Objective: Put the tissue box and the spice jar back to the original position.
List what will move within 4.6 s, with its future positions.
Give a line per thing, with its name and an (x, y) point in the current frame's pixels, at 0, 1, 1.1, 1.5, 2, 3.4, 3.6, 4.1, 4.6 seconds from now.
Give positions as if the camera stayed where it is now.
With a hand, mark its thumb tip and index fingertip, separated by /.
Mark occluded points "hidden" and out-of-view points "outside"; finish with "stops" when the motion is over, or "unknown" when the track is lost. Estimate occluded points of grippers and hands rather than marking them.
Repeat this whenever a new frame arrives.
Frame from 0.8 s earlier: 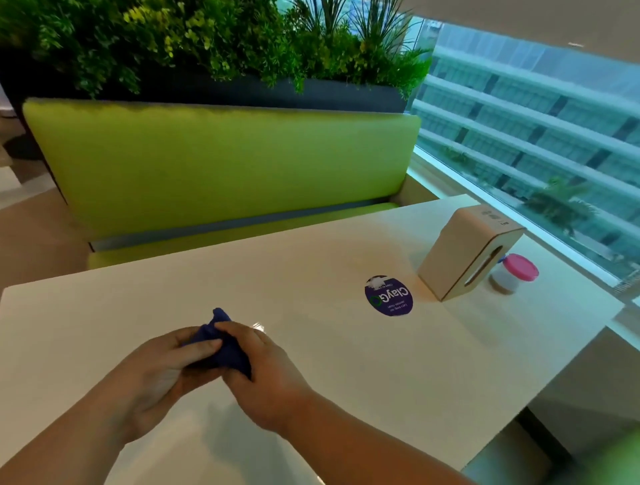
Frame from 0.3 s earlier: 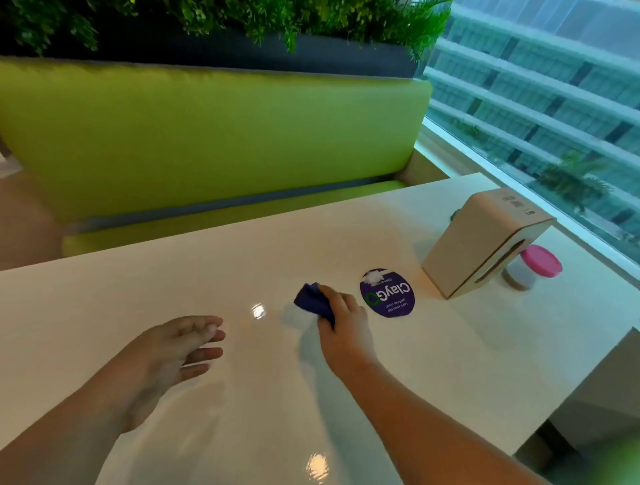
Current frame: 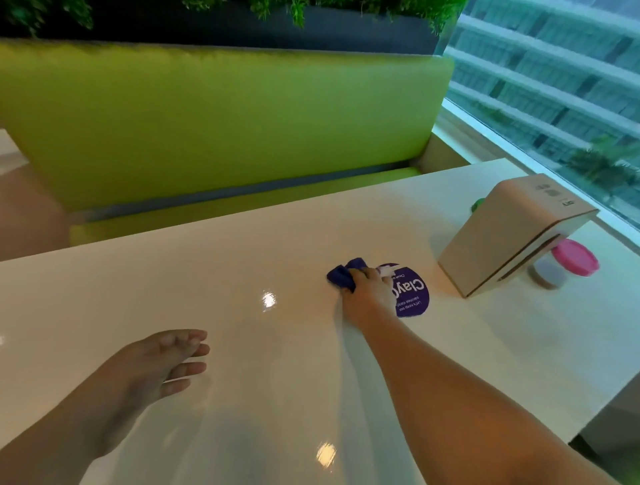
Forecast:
blue cloth: (346, 274) (228, 363) (203, 372) (107, 351) (3, 315) hidden hidden hidden hidden
tissue box with wooden lid: (515, 235) (515, 235) (515, 235) (515, 235) (515, 235) (515, 235) (508, 238) (485, 242) (437, 269)
left hand: (198, 339)/(211, 336) (204, 358)/(195, 331) (185, 365)/(204, 338) (77, 313)/(84, 318) outside (559, 233)/(516, 174) (555, 228)/(531, 163) (505, 193)/(477, 197) (426, 220)/(423, 240)
right hand: (349, 284)/(352, 265) (223, 350)/(213, 335) (198, 356)/(190, 345) (147, 331)/(147, 328) (214, 330)/(210, 329) (573, 301)/(562, 298) (592, 292)/(590, 286) (573, 276)/(602, 251) (557, 280)/(571, 246)

